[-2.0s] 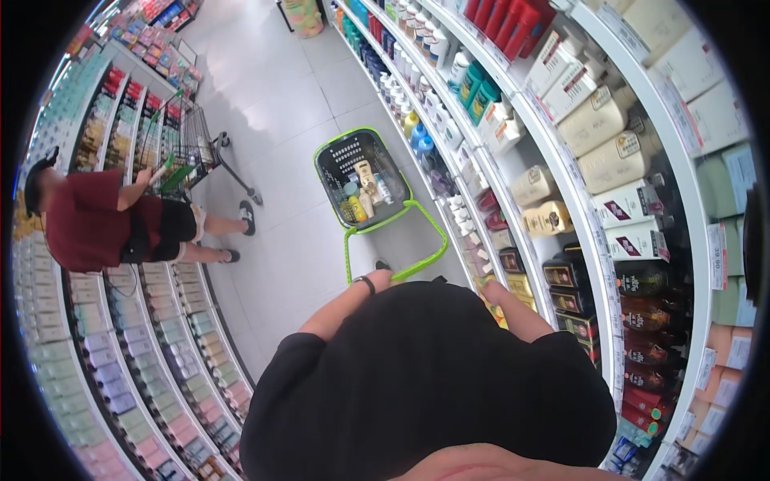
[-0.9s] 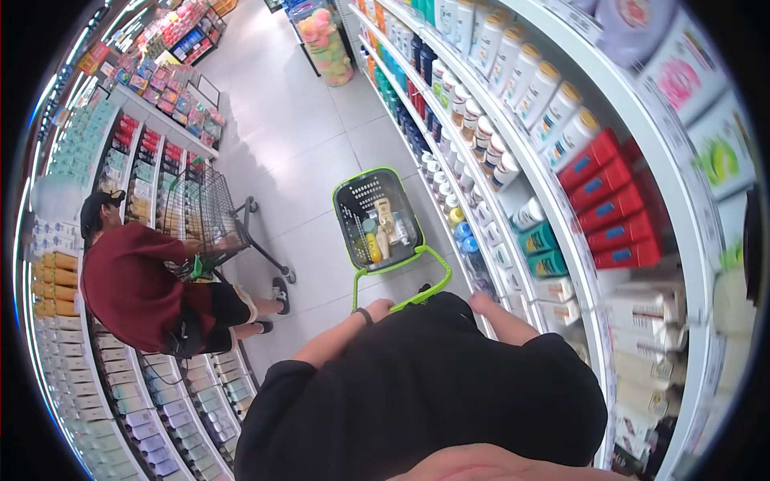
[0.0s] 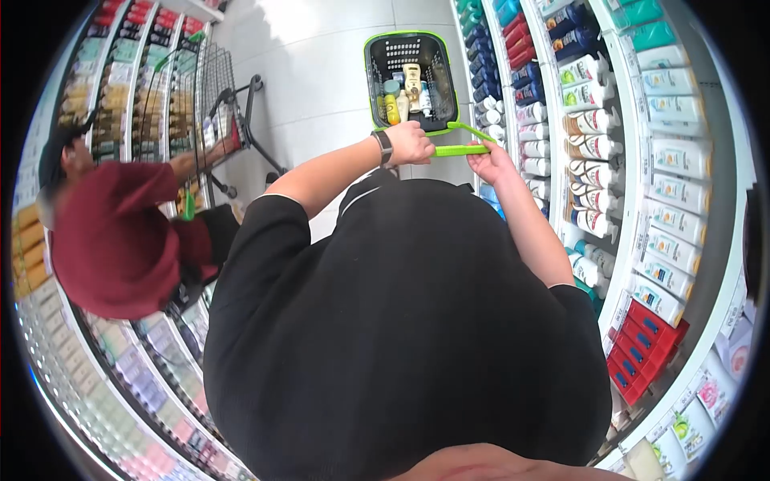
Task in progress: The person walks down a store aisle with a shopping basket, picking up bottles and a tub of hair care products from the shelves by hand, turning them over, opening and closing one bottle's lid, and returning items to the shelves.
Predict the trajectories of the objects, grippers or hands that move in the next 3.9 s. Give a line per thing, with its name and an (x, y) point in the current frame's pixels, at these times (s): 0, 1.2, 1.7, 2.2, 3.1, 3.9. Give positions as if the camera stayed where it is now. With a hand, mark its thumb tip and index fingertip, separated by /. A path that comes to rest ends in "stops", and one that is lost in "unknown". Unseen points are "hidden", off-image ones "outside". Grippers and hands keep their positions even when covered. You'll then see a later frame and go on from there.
black and green wheeled shopping basket: (410, 84) outside outside outside outside outside
left hand: (428, 161)/(422, 150) outside outside outside outside outside
right hand: (484, 140)/(475, 141) (451, 15)/(442, 17) outside outside outside outside

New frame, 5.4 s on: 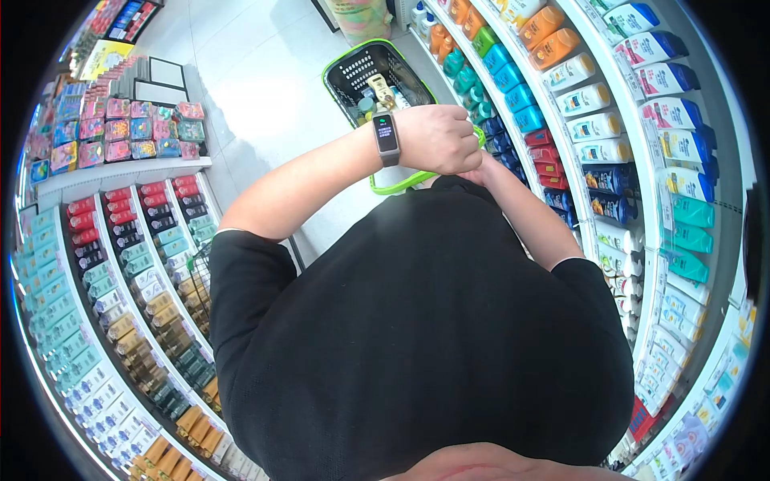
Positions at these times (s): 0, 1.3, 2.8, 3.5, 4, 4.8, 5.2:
black and green wheeled shopping basket: (378, 90) (412, 25) (403, 43) (416, 68) (411, 54) stops
left hand: (461, 155)/(458, 151) (462, 84)/(445, 85) (414, 68)/(410, 72) (436, 116)/(431, 119) (431, 97)/(427, 100) (452, 96)/(443, 100) (453, 83)/(445, 82)
right hand: (453, 143)/(446, 148) (464, 73)/(459, 83) (513, 134)/(508, 137) (564, 188)/(559, 186) (545, 169)/(540, 167) (541, 169)/(536, 168) (596, 161)/(602, 164)

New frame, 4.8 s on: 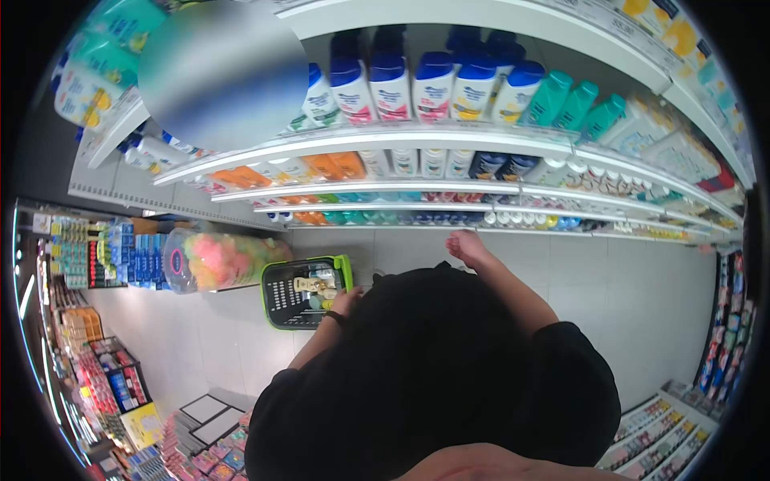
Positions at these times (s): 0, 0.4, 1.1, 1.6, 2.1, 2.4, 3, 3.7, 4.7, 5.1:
white Pantene bottle with gold flip lid: (375, 164) (375, 164) (375, 164) (371, 163) (377, 204) (411, 242) (422, 239) (412, 233) (416, 232) (434, 245)
left hand: (359, 286)/(360, 290) (349, 273)/(346, 274) (341, 262)/(331, 260) (342, 262)/(331, 259) (347, 241)/(337, 225) (405, 258)/(428, 248) (380, 234)/(444, 262) (369, 242)/(435, 258) (407, 260)/(432, 244) (436, 289)/(450, 255)
right hand: (453, 233)/(451, 235) (462, 194)/(467, 185) (389, 169)/(386, 145) (361, 165)/(356, 138) (369, 203)/(372, 171) (414, 174)/(387, 179) (422, 198)/(393, 201) (428, 205)/(388, 212) (431, 205)/(419, 185) (444, 201)/(424, 184)

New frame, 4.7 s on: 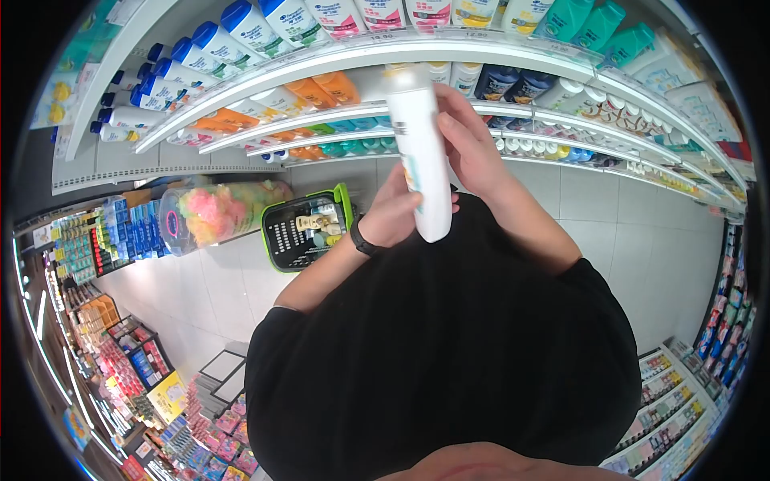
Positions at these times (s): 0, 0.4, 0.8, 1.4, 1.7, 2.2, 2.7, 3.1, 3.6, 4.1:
white Pantene bottle with gold flip lid: (420, 154) (444, 168) (448, 173) (455, 176) (455, 193) (472, 212) (477, 212) (463, 196) (452, 166) (440, 163)
left hand: (410, 184)/(440, 164) (448, 219)/(462, 178) (452, 232)/(466, 194) (453, 246)/(472, 205) (447, 249)/(472, 204) (450, 249)/(477, 203) (448, 249)/(478, 202) (449, 245)/(474, 204) (448, 227)/(466, 191) (442, 217)/(459, 184)
right hand: (437, 116)/(420, 95) (453, 111)/(427, 92) (469, 100)/(446, 88) (492, 92)/(448, 94) (505, 132)/(450, 126) (524, 111)/(450, 139) (537, 137)/(466, 133) (523, 166)/(464, 136) (492, 103)/(448, 93) (446, 114)/(437, 84)

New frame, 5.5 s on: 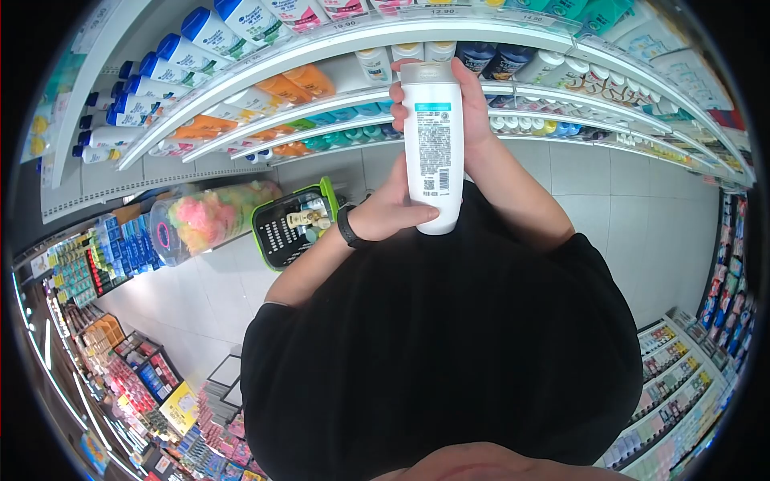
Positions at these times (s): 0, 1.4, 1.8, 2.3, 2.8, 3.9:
black and green wheeled shopping basket: (295, 226) (268, 236) (249, 246) (241, 251) (235, 252) (252, 237)
white Pantene bottle with gold flip lid: (433, 149) (363, 98) (338, 88) (338, 75) stops
left hand: (434, 209)/(431, 146) (325, 208)/(308, 203) (302, 231)/(293, 230) (281, 235)/(274, 234) (275, 233)/(272, 232) (292, 249)/(292, 254)
right hand: (459, 58)/(392, 68) (341, 114)/(336, 83) (315, 104)/(311, 80) (314, 77)/(318, 50) (297, 103)/(293, 82) (406, 217)/(415, 214)

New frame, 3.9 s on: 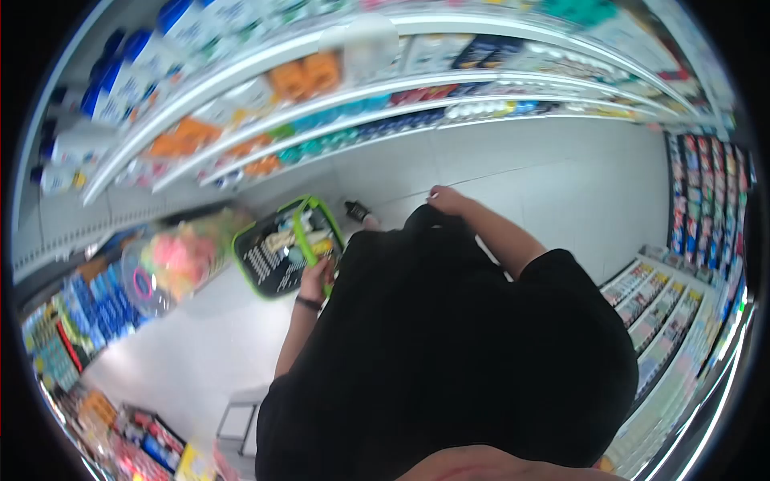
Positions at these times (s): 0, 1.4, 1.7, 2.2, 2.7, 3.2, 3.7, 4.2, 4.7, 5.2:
black and green wheeled shopping basket: (286, 249) (373, 216) (381, 188) (402, 179) (473, 174) (520, 184) (554, 161) (568, 153) (579, 162) (598, 162)
left hand: (326, 257)/(326, 263) (413, 195)/(413, 199) (427, 180)/(427, 182) (449, 179)/(445, 185) (498, 174)/(493, 180) (536, 173)/(530, 178) (559, 156)/(553, 159) (578, 156)/(571, 159) (592, 162)/(586, 165) (608, 169)/(606, 173)
right hand: (429, 202)/(434, 199) (535, 246)/(533, 247) (560, 234)/(559, 236) (577, 177)/(575, 178) (597, 215)/(595, 217) (610, 223)/(607, 226) (603, 240)/(600, 242) (619, 227)/(616, 230) (640, 178)/(638, 179) (643, 145)/(640, 145)

